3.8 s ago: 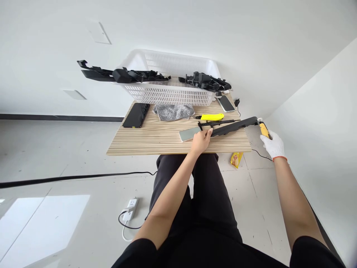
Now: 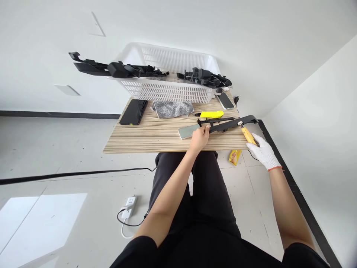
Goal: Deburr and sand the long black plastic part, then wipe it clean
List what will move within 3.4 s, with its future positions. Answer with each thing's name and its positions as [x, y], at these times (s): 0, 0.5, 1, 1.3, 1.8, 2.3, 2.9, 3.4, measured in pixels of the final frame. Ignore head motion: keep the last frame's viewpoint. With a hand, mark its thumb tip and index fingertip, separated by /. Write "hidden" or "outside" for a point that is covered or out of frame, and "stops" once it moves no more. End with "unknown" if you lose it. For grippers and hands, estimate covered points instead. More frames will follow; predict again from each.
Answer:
long black plastic part: [228, 125] [227, 125] [225, 127] [222, 127] [225, 130] [227, 131] [226, 130] [224, 132]
yellow rotary tool: [249, 136] [258, 131] [234, 106] [223, 109] [228, 112] stops
right hand: [249, 143]/[253, 134] [255, 139]/[257, 129] [240, 112]/[238, 101] [228, 115]/[228, 105] [242, 132]/[240, 120] [254, 126]/[251, 121] [256, 121]/[254, 120] [252, 114]/[253, 114]

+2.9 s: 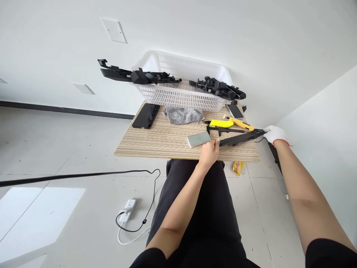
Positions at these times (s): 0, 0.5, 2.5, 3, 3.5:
long black plastic part: [234, 140] [235, 143] hidden hidden [220, 153]
grey cloth: [184, 115] [184, 115] [162, 131] [175, 144] [192, 162]
right hand: [265, 133]/[263, 131] [261, 126]/[262, 126] [167, 141]/[169, 141] unknown

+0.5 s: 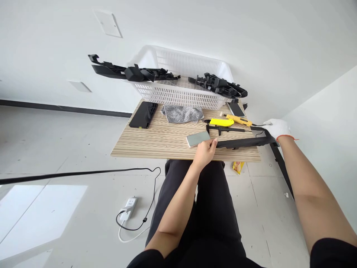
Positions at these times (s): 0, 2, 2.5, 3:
long black plastic part: [235, 144] hidden hidden [220, 153]
grey cloth: [182, 114] [160, 131] [173, 145] [191, 165]
right hand: [262, 124]/[264, 124] [166, 142]/[167, 141] unknown

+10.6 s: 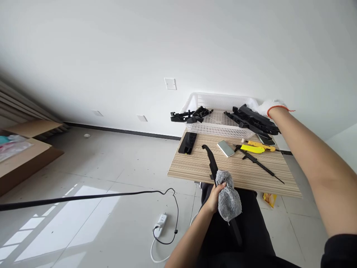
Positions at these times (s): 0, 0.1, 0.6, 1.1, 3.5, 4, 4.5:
long black plastic part: [222, 192] [222, 192] [223, 195] [224, 198] [223, 205] stops
grey cloth: [228, 197] [228, 197] [223, 206] [232, 186] [217, 172] [212, 164] [208, 157]
right hand: [249, 97]/[264, 106] [253, 101]/[265, 104] [212, 214]/[231, 186] [227, 186]/[243, 168] [209, 169]/[204, 156] unknown

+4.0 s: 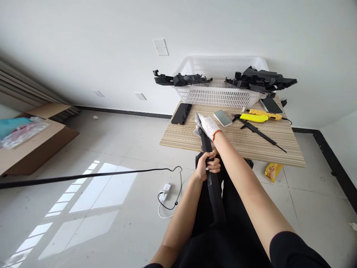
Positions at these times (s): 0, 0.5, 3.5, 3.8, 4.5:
grey cloth: [205, 132] [201, 126] hidden [207, 133] [206, 144]

